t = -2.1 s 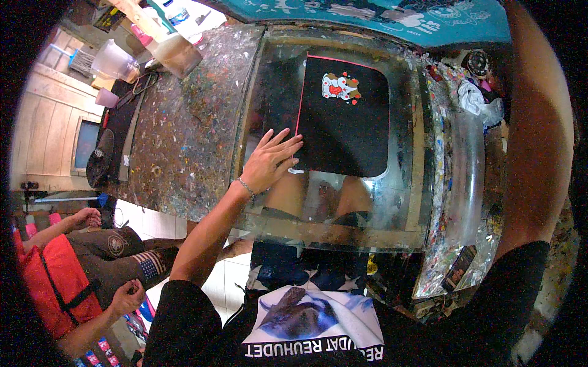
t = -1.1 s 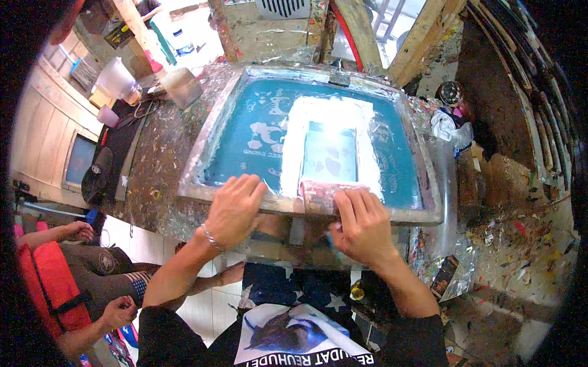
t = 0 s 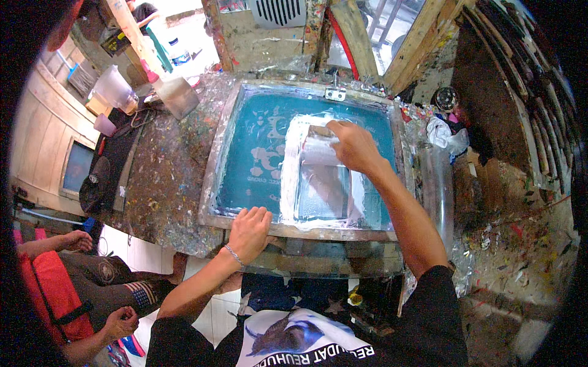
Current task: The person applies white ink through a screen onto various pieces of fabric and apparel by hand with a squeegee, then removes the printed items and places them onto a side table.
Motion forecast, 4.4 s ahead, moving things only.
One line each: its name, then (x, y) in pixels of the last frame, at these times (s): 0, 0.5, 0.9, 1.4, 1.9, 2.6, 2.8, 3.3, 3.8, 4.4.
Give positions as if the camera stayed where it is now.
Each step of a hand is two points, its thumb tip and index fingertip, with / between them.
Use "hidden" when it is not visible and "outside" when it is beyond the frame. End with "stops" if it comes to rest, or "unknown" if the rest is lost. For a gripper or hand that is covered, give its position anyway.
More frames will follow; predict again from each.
wooden printing screen with teal mesh: (306, 161) (310, 165) (315, 165) (314, 166) (323, 97) (321, 59) (303, 61) (312, 71) (300, 155) (296, 158)
wooden-handled squeegee: (329, 133) (316, 217) (323, 144) (318, 225) (342, 66) hidden hidden hidden (321, 205) (320, 200)
black fabric panel with cartoon print: (331, 179) (331, 179) (331, 179) (331, 179) (331, 179) (302, 169) (231, 185) (168, 223) (168, 223) hidden
left hand: (270, 239)/(268, 220) (269, 241)/(268, 223) (272, 238)/(268, 220) (271, 237)/(266, 221) (259, 100)/(239, 71) (262, 186)/(267, 173) (190, 196)/(190, 187) (192, 122)/(150, 78) (252, 220)/(251, 200) (269, 236)/(263, 218)
right hand: (337, 144)/(330, 132) (328, 222)/(319, 210) (323, 152)/(320, 145) (320, 231)/(320, 222) (327, 52)/(376, 61) outside/(396, 2) outside outside (330, 221)/(337, 199) (340, 208)/(327, 191)

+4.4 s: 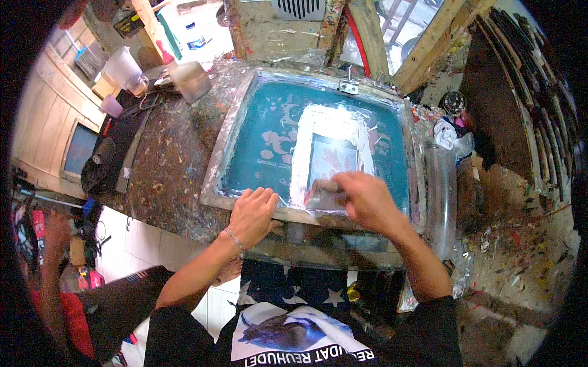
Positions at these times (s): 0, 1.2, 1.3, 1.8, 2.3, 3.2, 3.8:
wooden printing screen with teal mesh: (311, 149) (318, 145) (319, 147) (323, 149) (319, 148) stops
wooden-handled squeegee: (331, 190) (330, 115) (341, 106) (353, 191) (332, 104) (338, 119) (333, 134)
right hand: (350, 200)/(338, 182) (330, 124)/(330, 117) (342, 121)/(341, 111) (363, 198)/(356, 185) (338, 116)/(331, 105) (342, 125)/(339, 112) (337, 141)/(333, 132)

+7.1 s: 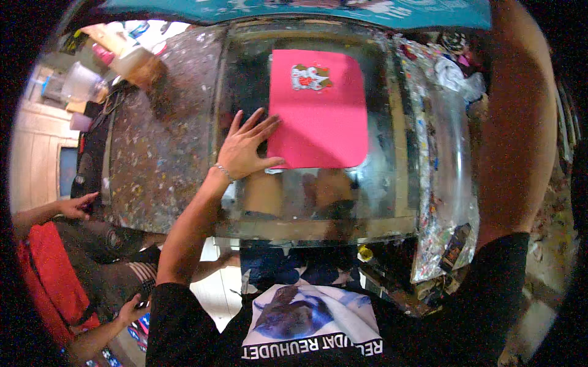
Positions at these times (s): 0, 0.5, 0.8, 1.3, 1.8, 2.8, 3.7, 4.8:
wooden printing screen with teal mesh: hidden hidden hidden (293, 54) (296, 106) (300, 110) (300, 109) outside
wooden-handled squeegee: hidden hidden hidden (336, 67) (315, 136) (310, 157) (310, 173) hidden
pink fabric panel with cartoon print: (318, 110) (317, 110) (316, 109) (316, 149) hidden hidden hidden (309, 107)
left hand: (281, 162)/(278, 120) (278, 161)/(277, 120) (276, 158)/(273, 118) (214, 121)/(214, 79) (267, 204)/(259, 184) (266, 209)/(259, 190) (268, 206)/(259, 187) (268, 133)/(274, 119)

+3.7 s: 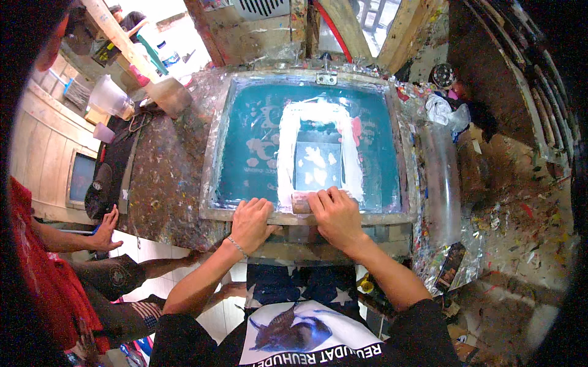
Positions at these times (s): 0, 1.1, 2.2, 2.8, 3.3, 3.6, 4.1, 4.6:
wooden printing screen with teal mesh: (308, 147) (285, 38) (275, 101) (299, 146) (302, 144) (302, 143) (303, 146) (306, 130)
wooden-handled squeegee: (314, 200) hidden (330, 87) (317, 167) (316, 201) (319, 129) (315, 180) (320, 172)
pink fabric panel with cartoon print: hidden (314, 145) (97, 193) hidden hidden hidden hidden hidden
left hand: (276, 229)/(269, 211) (280, 166)/(285, 155) (224, 130)/(227, 73) (257, 222)/(252, 202) (264, 225)/(256, 210) (262, 226)/(256, 210) (264, 230)/(259, 213) (245, 204)/(233, 175)
right hand: (321, 210)/(315, 198) outside (307, 96)/(355, 89) (328, 182)/(327, 165) (331, 206)/(324, 196) (327, 135)/(322, 128) (322, 186)/(319, 175) (309, 195)/(337, 168)

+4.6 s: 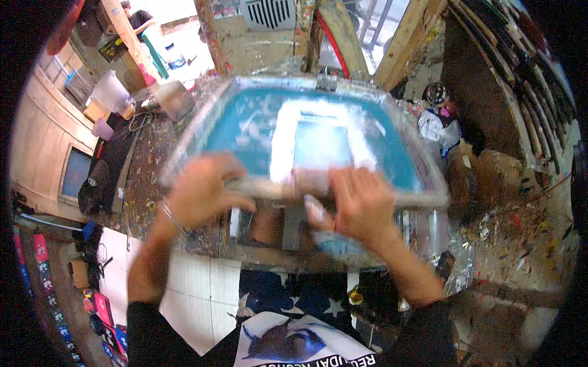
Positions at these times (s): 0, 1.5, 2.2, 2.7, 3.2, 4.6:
wooden printing screen with teal mesh: (308, 142) (300, 60) (298, 155) (299, 155) (300, 157) (306, 63)
wooden-handled squeegee: (320, 182) (348, 11) (314, 166) (313, 173) (314, 143) hidden
left hand: (246, 210)/(236, 181) (144, 182)/(120, 155) (260, 227)/(262, 214) (264, 231)/(262, 217) (265, 238)/(262, 219) (283, 167)/(292, 157)
right hand: (308, 202)/(335, 178) (328, 14)/(367, 18) (322, 177)/(319, 165) (326, 180)/(317, 167) (322, 148)/(315, 137) outside

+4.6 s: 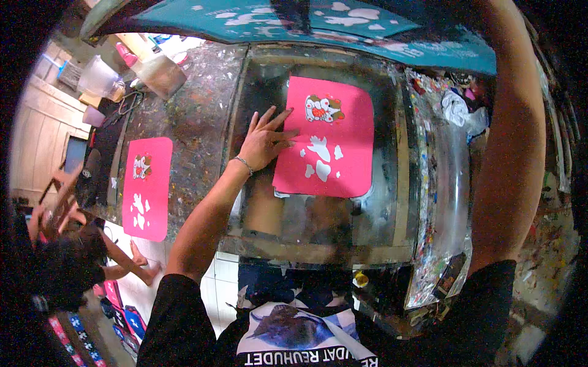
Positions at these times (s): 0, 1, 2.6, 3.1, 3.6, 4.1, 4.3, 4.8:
wooden printing screen with teal mesh: (312, 23) (290, 22) (305, 31) (305, 28) (346, 23) (322, 32) (315, 34) (263, 35)
pink fabric panel with cartoon print: (325, 138) (146, 215) (139, 198) (139, 198) hidden hidden hidden hidden
pink fabric panel with cartoon print: hidden (290, 152) (319, 133) (319, 133) (320, 133) (319, 133) (319, 133) (314, 132)
left hand: (287, 145)/(297, 133) (138, 147)/(111, 115) (279, 189)/(272, 156) (280, 187)/(271, 151) (275, 176)/(272, 139) unknown

